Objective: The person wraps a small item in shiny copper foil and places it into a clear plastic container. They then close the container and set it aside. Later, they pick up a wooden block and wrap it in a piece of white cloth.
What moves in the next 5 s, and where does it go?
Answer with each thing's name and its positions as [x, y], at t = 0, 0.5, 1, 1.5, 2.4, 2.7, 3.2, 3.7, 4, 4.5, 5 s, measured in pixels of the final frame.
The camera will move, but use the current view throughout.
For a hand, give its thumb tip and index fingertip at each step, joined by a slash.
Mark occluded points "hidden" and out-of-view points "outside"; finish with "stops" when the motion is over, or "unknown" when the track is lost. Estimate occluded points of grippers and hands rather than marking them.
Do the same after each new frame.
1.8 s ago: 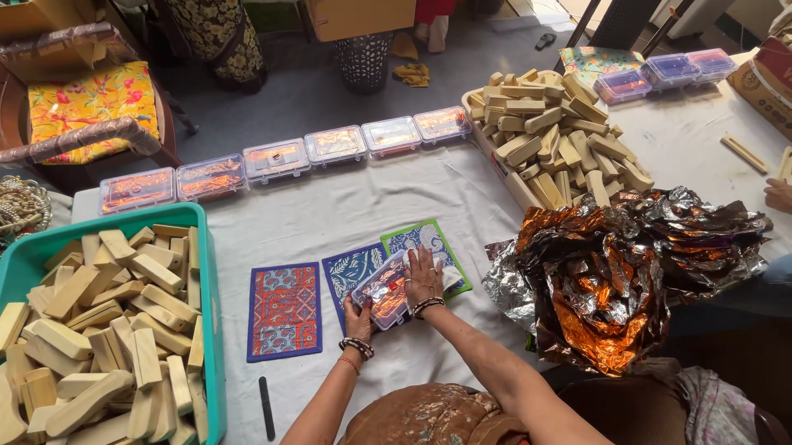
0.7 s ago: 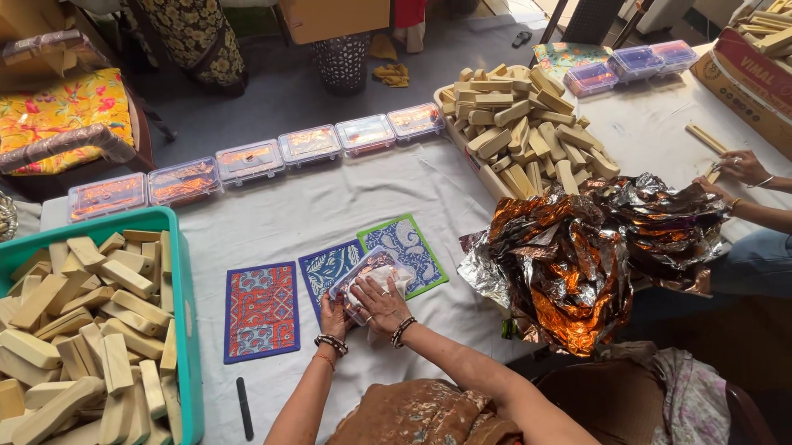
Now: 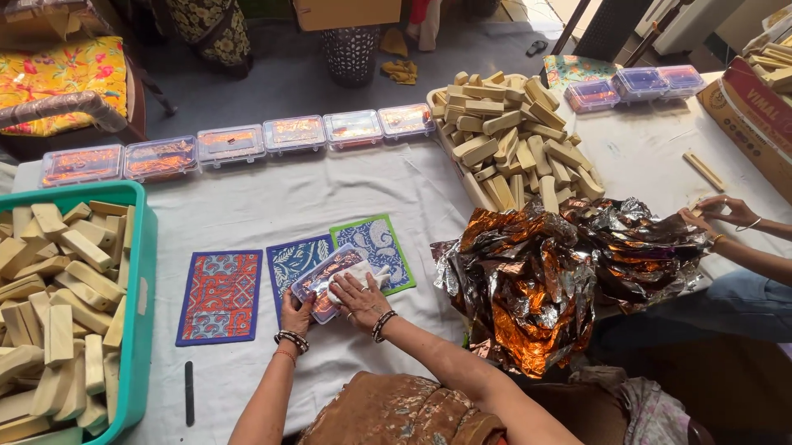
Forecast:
clear plastic box with copper foil inside: [330, 282] [330, 286] [334, 283] [332, 281] [356, 194] [374, 141] [393, 112] [399, 105] stops
small white cloth: [358, 278] [356, 279] [378, 257] [352, 273] [386, 261] [385, 251] [380, 249] [382, 251] [382, 250] [386, 248] [453, 196]
left hand: [314, 292]/[300, 282] [312, 294]/[298, 285] [314, 292]/[301, 284] [313, 290]/[301, 282] [339, 202]/[314, 201] [361, 141]/[337, 137] [373, 109]/[360, 105] [377, 122]/[368, 107] [344, 225]/[348, 216] [317, 307]/[309, 286] [319, 307]/[310, 286]
right hand: [339, 308]/[330, 284] [338, 309]/[331, 284] [358, 279]/[353, 257] [331, 306]/[322, 281] [382, 264]/[382, 240] [382, 257]/[381, 236] [378, 254]/[378, 231] [381, 258]/[380, 237] [380, 256]/[380, 236] [384, 251]/[386, 234] [454, 173]/[461, 188]

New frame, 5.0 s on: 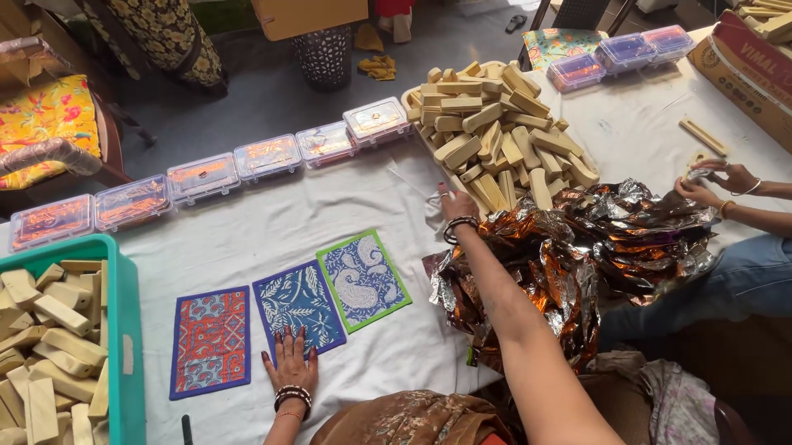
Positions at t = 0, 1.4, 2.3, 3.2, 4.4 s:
small white cloth: [439, 210] [442, 212] [455, 170] [384, 282] [358, 285]
pale wooden block: hidden [422, 189] [360, 256] stops
pale wooden block: hidden [463, 152] [456, 149] [373, 283] [360, 308]
left hand: [313, 346]/[301, 325] [315, 346]/[303, 325] [314, 346]/[303, 324] [313, 343]/[303, 326] [349, 298]/[358, 298]
right hand: [438, 187]/[447, 200] [438, 213]/[443, 196] [465, 164]/[462, 155] [384, 289]/[380, 273] [354, 291]/[350, 280]

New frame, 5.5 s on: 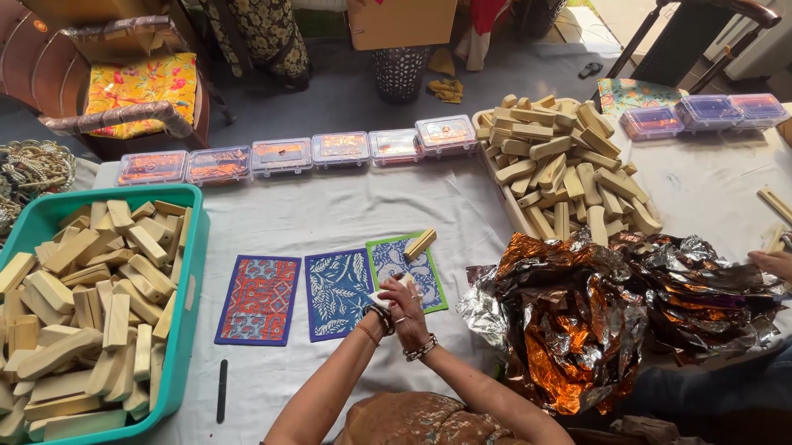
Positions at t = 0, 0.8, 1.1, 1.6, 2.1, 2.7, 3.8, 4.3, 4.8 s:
small white cloth: [389, 294] [390, 279] [413, 267] [411, 255] [402, 258] [393, 262] [376, 290] [381, 298] [386, 283]
pale wooden block: [398, 288] [399, 289] [399, 290] [405, 289] [400, 293] [401, 296] hidden hidden [379, 301]
left hand: [394, 284]/[400, 285] [393, 276]/[401, 284] [395, 273]/[406, 272] [399, 267]/[409, 265] [392, 267]/[405, 268] [395, 271]/[408, 279] [388, 272]/[399, 268] [383, 280]/[403, 289] [368, 268]/[393, 275]
right hand: [399, 291]/[389, 285] [395, 272]/[390, 268] [423, 258]/[414, 260] [416, 243]/[410, 247] [408, 252]/[404, 252] [401, 249]/[396, 249] [381, 277]/[373, 272] [383, 281]/[384, 288] [390, 273]/[379, 285]

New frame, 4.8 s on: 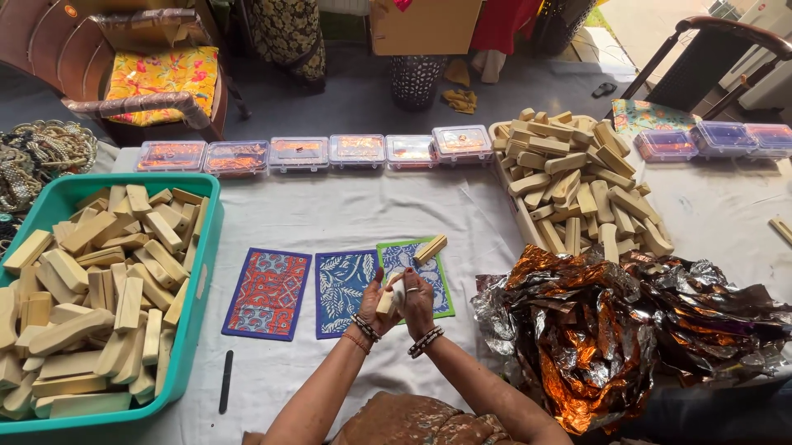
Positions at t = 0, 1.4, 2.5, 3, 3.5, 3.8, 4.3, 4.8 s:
small white cloth: [396, 283] [422, 253] [387, 277] [425, 259] [428, 273] [415, 294] [401, 313] [390, 320]
pale wooden block: [431, 248] [431, 248] [431, 248] [437, 246] [432, 264] [414, 285] [396, 313] [385, 320]
pale wooden block: [386, 302] [412, 304] [387, 284] [366, 283] [338, 293] stops
left hand: [378, 268]/[402, 276] [404, 284]/[415, 289] [387, 285]/[395, 288] [371, 286]/[363, 281] [371, 285]/[361, 267] [401, 298]/[395, 283] [396, 294]/[398, 304] [390, 313]/[393, 310]
right hand: [401, 273]/[389, 285] [424, 244]/[418, 250] [393, 270]/[389, 266] [424, 263]/[418, 247] [428, 276]/[431, 268] [418, 297]/[420, 284] [397, 319]/[395, 307] [395, 310]/[395, 298]

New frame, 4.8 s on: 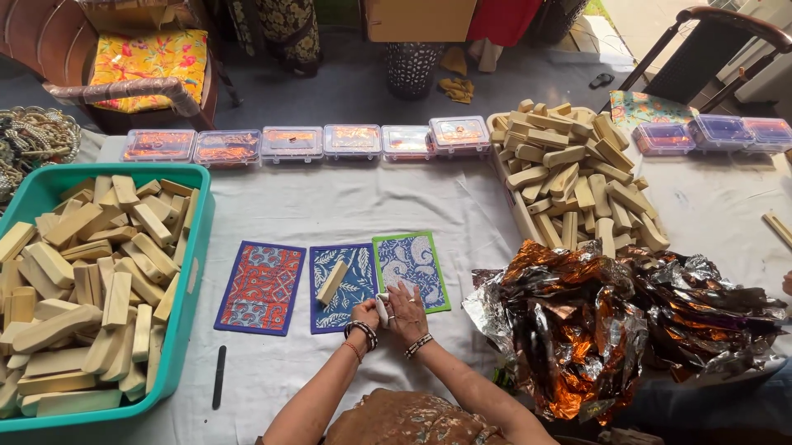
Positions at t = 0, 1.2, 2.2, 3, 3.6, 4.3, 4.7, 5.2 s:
small white cloth: [384, 310] [409, 278] [420, 260] [388, 272] [382, 269] [379, 276] [412, 240] [393, 256]
pale wooden block: [379, 310] [390, 279] [403, 294] [382, 278] [380, 287] [392, 290] [399, 292] [389, 286]
left hand: [384, 303]/[387, 300] [388, 285]/[384, 282] [397, 288]/[409, 282] [375, 259]/[390, 264] [377, 265]/[390, 261] [384, 266]/[398, 259] [395, 268]/[402, 269] [385, 263]/[397, 267]
right hand: [389, 300]/[389, 289] [409, 285]/[407, 265] [415, 253]/[417, 256] [390, 270]/[393, 258] [390, 267]/[390, 255] [380, 278]/[376, 264] [410, 232]/[409, 228] [390, 252]/[389, 244]

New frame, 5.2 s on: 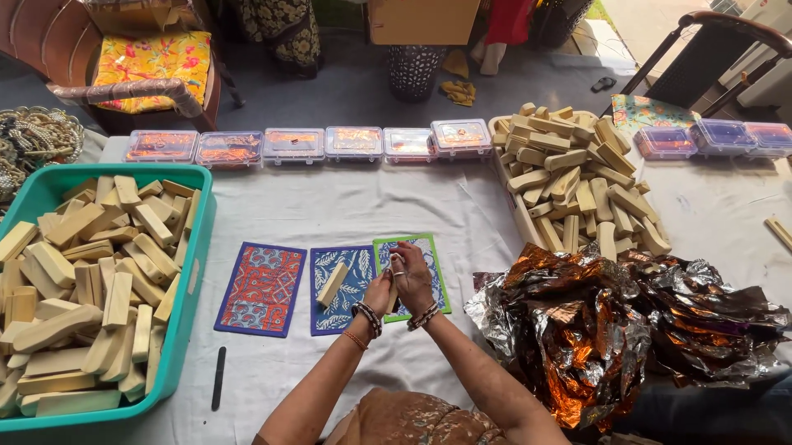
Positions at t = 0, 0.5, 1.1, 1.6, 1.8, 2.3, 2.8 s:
small white cloth: [397, 262] [390, 276] [383, 284] [388, 281] [392, 272] [378, 287] [387, 266]
right hand: [394, 258]/[393, 250] [391, 277]/[385, 267] [388, 279]/[385, 269] [395, 276]/[395, 265] [389, 271]/[387, 260] [384, 282]/[383, 270] [392, 274]/[388, 262]

